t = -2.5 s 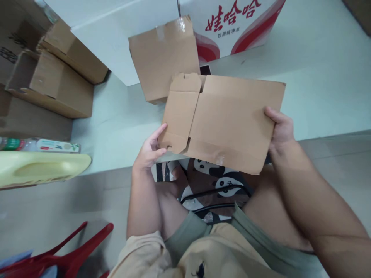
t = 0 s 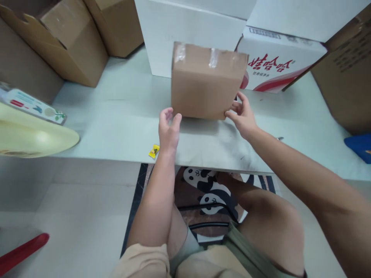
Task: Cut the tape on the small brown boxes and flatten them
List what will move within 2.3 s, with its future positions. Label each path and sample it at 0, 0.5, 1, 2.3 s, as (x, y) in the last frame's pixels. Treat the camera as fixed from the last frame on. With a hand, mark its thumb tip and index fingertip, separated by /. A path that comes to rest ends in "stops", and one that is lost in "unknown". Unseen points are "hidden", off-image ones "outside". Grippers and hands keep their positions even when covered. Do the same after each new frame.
small brown taped box: (207, 82) (197, 99) (246, 127) (224, 108)
left hand: (180, 113)/(174, 110) (169, 113)/(157, 93) (215, 131)/(217, 127) (184, 115)/(183, 105)
right hand: (224, 114)/(234, 93) (237, 120)/(239, 90) (266, 158)/(264, 132) (273, 145)/(258, 123)

